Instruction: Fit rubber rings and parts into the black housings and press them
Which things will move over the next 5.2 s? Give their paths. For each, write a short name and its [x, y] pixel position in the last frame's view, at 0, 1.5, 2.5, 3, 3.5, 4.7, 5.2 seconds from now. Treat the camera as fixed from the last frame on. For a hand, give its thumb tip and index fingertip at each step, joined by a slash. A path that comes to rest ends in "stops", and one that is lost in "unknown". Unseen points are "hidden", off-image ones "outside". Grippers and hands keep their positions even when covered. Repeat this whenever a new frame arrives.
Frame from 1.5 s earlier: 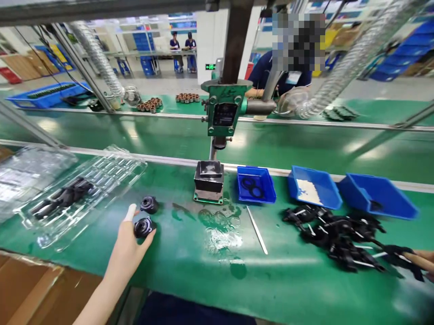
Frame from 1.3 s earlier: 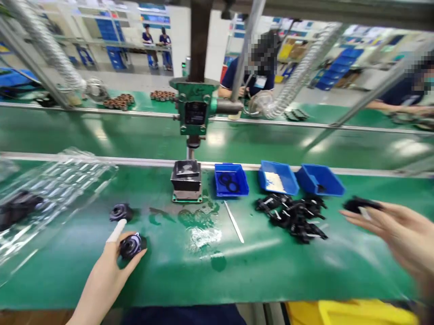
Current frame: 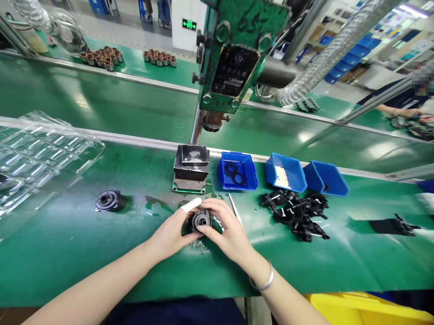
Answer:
black round housing: [201, 221] [201, 145] [199, 218] [200, 221] [198, 220] [392, 231] [395, 229]
left hand: [198, 232]/[197, 203] [207, 159]/[201, 138] [198, 238]/[202, 222] stops

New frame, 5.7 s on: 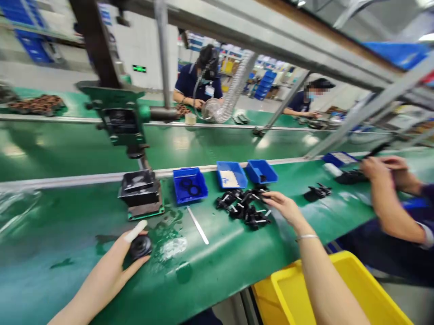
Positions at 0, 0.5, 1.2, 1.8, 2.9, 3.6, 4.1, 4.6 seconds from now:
black round housing: hidden [154, 243] [148, 244] [150, 242] [137, 167] [137, 164] [140, 244] [147, 243]
black part with white pin: [262, 195] [181, 220] [140, 232] hidden hidden hidden hidden hidden
right hand: [266, 201]/[265, 197] [186, 210]/[183, 210] [143, 235]/[140, 230] [146, 247]/[147, 226] outside unknown

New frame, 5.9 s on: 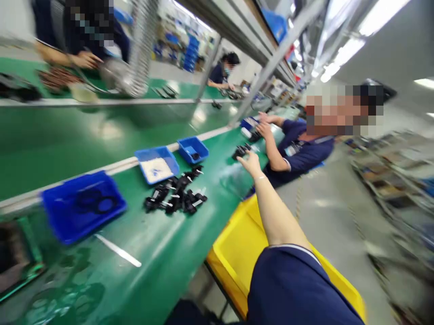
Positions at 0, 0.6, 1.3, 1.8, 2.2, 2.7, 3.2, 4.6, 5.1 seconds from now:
bunch of four black housings: hidden [297, 285] hidden hidden outside outside outside hidden hidden
right hand: [237, 157]/[241, 153] [301, 280]/[304, 279] unknown

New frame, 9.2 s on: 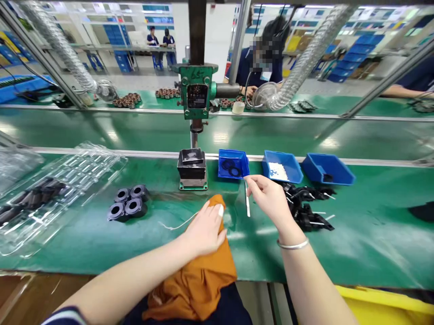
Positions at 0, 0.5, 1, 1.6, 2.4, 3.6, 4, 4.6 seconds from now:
orange cloth: [200, 271] [195, 260] [201, 242] [194, 256] [205, 253] hidden hidden hidden
left hand: [227, 232]/[225, 210] [212, 195]/[226, 181] [228, 208]/[234, 200] [208, 215]/[216, 208] [220, 230]/[222, 214] unknown
right hand: [248, 178]/[243, 182] [219, 232]/[233, 203] [247, 232]/[245, 225] [260, 244]/[253, 241] [246, 236]/[239, 237] unknown

